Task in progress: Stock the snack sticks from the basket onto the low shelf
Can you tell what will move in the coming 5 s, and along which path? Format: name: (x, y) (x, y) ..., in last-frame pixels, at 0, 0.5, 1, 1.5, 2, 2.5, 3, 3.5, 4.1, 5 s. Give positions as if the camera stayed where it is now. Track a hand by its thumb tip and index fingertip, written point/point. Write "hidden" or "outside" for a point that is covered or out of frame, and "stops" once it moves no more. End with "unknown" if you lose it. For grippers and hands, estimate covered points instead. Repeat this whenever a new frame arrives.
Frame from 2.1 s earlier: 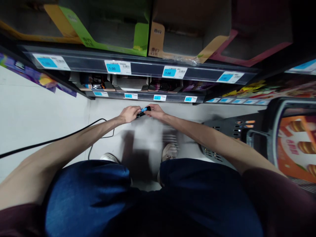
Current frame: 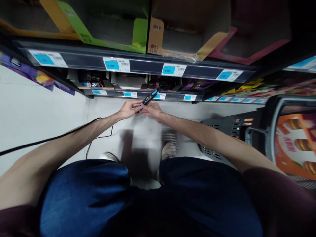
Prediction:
black and blue snack stick: (149, 99) (150, 98) (151, 96) (153, 95) (155, 94) (154, 94) (155, 94) (154, 97) (141, 103) (83, 80)
left hand: (144, 109)/(145, 101) (142, 107)/(143, 102) (142, 103)/(141, 101) (141, 102)/(138, 102) (143, 101)/(142, 102) (142, 101)/(141, 103) (142, 103)/(141, 104) (142, 109)/(141, 102) (144, 108)/(142, 101) (76, 80)/(74, 71)
right hand: (141, 105)/(142, 106) (143, 104)/(145, 104) (146, 101)/(150, 101) (147, 99)/(152, 99) (142, 103)/(151, 98) (140, 104)/(150, 99) (140, 106)/(150, 100) (139, 109)/(143, 103) (138, 118)/(142, 119) (143, 130)/(141, 131)

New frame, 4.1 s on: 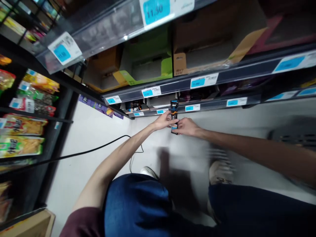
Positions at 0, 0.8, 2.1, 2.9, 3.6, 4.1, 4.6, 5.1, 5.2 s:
black and blue snack stick: (174, 117) (129, 107) hidden hidden hidden hidden hidden hidden hidden
left hand: (178, 121)/(175, 114) (126, 107)/(125, 102) (141, 102)/(140, 103) (145, 119)/(140, 108) (166, 158)/(168, 158) (160, 139)/(161, 138) (163, 144)/(164, 143) stops
right hand: (173, 131)/(177, 132) (180, 143)/(178, 144) (177, 136)/(177, 138) (178, 143)/(178, 144) (185, 143)/(182, 142) stops

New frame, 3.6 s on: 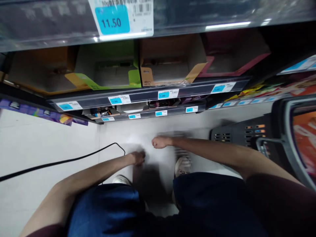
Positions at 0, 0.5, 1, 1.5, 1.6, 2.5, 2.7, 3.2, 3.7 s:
left hand: (139, 165)/(141, 165) (133, 146)/(134, 145) (136, 150)/(138, 149) (136, 149)/(137, 147) (136, 150)/(137, 148) (148, 135)/(146, 136) (146, 135)/(143, 137) (146, 139)/(144, 142) (146, 139)/(144, 141)

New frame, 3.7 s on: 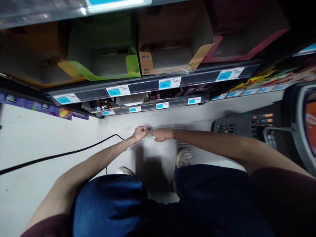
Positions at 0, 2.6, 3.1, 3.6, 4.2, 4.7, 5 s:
black and magenta snack stick: hidden (279, 141) hidden hidden (156, 128) (160, 128) (156, 133)
right hand: (156, 140)/(153, 135) (276, 151)/(265, 137) unknown

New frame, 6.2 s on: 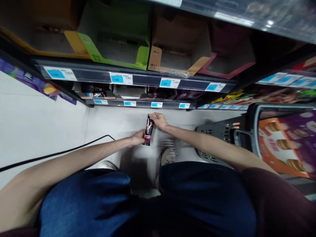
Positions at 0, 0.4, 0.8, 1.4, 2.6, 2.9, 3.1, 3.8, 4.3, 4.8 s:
black and magenta snack stick: (149, 130) (148, 130) (147, 129) (147, 130) (150, 119) (149, 115) (149, 116) (146, 124) (146, 128) (146, 130)
left hand: (149, 143)/(149, 135) (151, 142)/(147, 135) (148, 140)/(146, 134) (148, 141)/(146, 135) (146, 131)/(144, 125) (141, 118)/(141, 117) (140, 117)/(142, 121) (143, 129)/(144, 123) (144, 132)/(146, 129) (144, 135)/(145, 132)
right hand: (147, 114)/(149, 118) (146, 120)/(149, 116) (146, 117)/(148, 120) (145, 119)/(149, 123) (156, 107)/(156, 109) (159, 110)/(159, 108) (158, 112)/(159, 111) (152, 126)/(150, 122) (150, 129)/(150, 128) (150, 131)/(149, 130)

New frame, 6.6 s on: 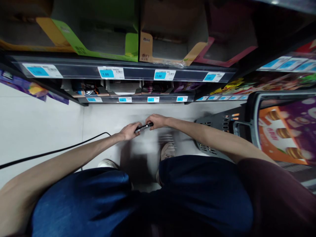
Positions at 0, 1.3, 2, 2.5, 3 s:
black and magenta snack stick: (143, 127) (146, 122) (144, 119) (144, 117) (152, 93)
left hand: (139, 133)/(142, 127) (145, 126)/(144, 128) (141, 127)/(140, 122) (143, 125)/(141, 121) (144, 125)/(143, 128)
right hand: (151, 129)/(147, 126) (150, 123)/(151, 121) (150, 118)/(150, 116) (145, 119)/(143, 119) (154, 93)/(148, 89)

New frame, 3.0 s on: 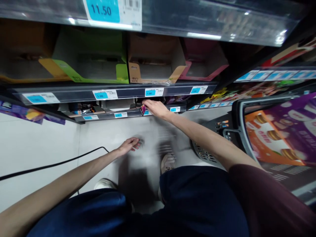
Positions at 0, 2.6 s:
right hand: (148, 108)/(143, 104) (235, 132)/(229, 127)

